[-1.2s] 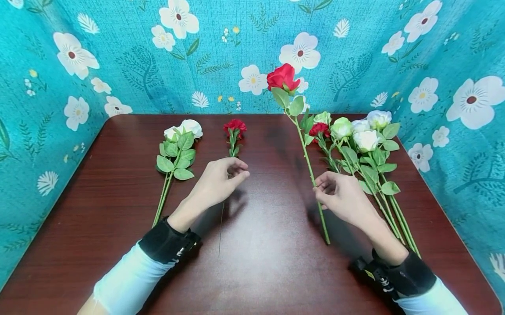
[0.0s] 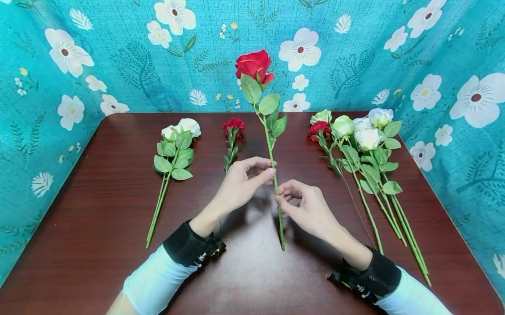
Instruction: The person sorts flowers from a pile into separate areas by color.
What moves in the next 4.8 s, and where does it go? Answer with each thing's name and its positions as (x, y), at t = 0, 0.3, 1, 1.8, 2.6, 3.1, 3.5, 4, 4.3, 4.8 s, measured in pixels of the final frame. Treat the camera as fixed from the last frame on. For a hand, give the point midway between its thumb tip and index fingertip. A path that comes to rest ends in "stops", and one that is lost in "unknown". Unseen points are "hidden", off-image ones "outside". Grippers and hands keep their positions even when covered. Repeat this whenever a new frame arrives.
red rose: (269, 145) (269, 145) (265, 147) (269, 150) (270, 152) (264, 158) (254, 167) (245, 174) (241, 177) (239, 179)
left hand: (269, 169) (270, 167) (266, 165) (267, 165) (266, 167) (260, 170) (249, 173) (240, 177) (236, 179) (233, 183)
right hand: (271, 198) (269, 198) (266, 201) (264, 205) (261, 205) (269, 196) (277, 192) (284, 190) (287, 190) (289, 191)

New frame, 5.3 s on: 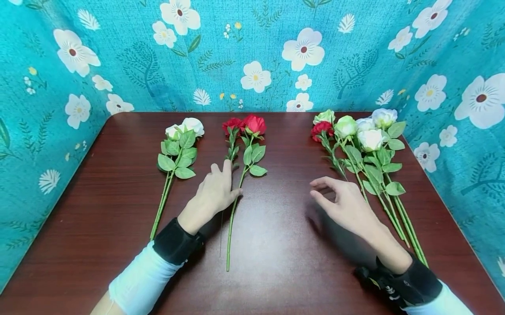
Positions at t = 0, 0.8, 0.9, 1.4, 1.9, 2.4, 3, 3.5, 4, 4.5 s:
light green rose with broad leaves: (364, 168) (364, 168) (364, 168) (364, 168) (364, 168) (364, 168) (364, 168) (366, 167) (369, 159) (367, 153)
right hand: (304, 189) (344, 200) (345, 202) (355, 205) (368, 199) (378, 204) (383, 205) (382, 205) (379, 201) (372, 194)

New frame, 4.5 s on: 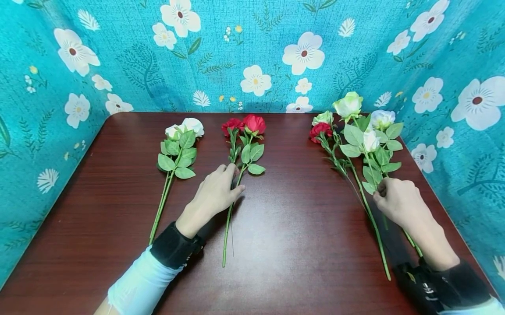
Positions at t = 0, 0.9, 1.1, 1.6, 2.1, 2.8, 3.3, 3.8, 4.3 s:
light green rose with broad leaves: (366, 153) (336, 143) (330, 139) (320, 134) (304, 131) (278, 147) (272, 156) (273, 158) (279, 163)
left hand: (235, 182) (241, 182) (243, 182) (252, 181) (263, 177) (267, 167) (266, 168) (270, 171) (273, 178)
right hand: (371, 194) (341, 185) (334, 184) (322, 184) (306, 184) (280, 201) (271, 209) (269, 210) (270, 203)

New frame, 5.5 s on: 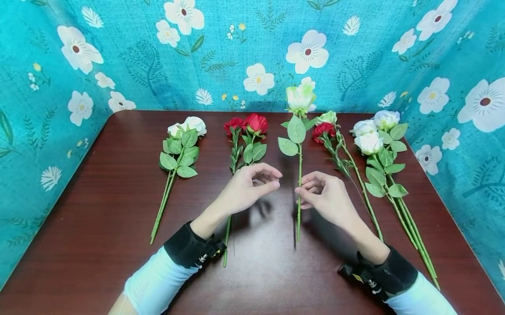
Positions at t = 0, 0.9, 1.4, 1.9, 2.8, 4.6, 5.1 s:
light green rose with broad leaves: (301, 157) (305, 174) (306, 178) stops
red carnation: (345, 169) (345, 169) (345, 169) (345, 169) (365, 171) (371, 172) (371, 172)
small pale green flower with long stem: (359, 176) (359, 176) (359, 176) (359, 176) (375, 181) (385, 183) (385, 183)
left hand: (274, 181) (274, 187) (275, 189) stops
right hand: (292, 188) (302, 194) (304, 197) (312, 196) (360, 200) unknown

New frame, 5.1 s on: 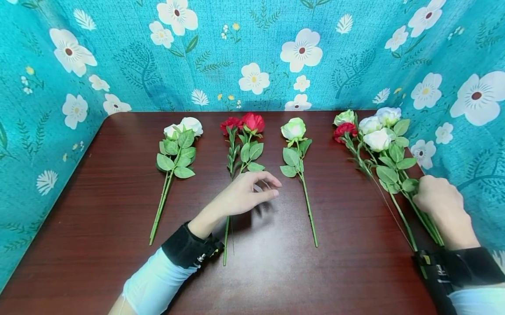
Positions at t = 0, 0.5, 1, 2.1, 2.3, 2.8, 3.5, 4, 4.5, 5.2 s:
pale blue rose: hidden hidden (419, 153) (357, 154) (350, 156) (326, 160) (292, 166) (282, 174) (279, 171) (277, 172)
left hand: (273, 191) (273, 191) (273, 191) (272, 188) (272, 187) (274, 185) (274, 178) stops

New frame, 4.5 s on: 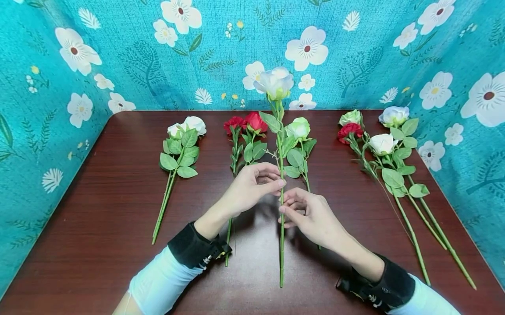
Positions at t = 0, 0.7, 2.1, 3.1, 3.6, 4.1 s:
pale blue rose: (282, 171) (280, 173) (282, 177) (322, 173) (341, 181) (351, 184)
left hand: (278, 180) (277, 181) (278, 182) (269, 180) (263, 182) (262, 185)
right hand: (274, 207) (272, 210) (273, 206) (312, 193) (333, 197) (345, 200)

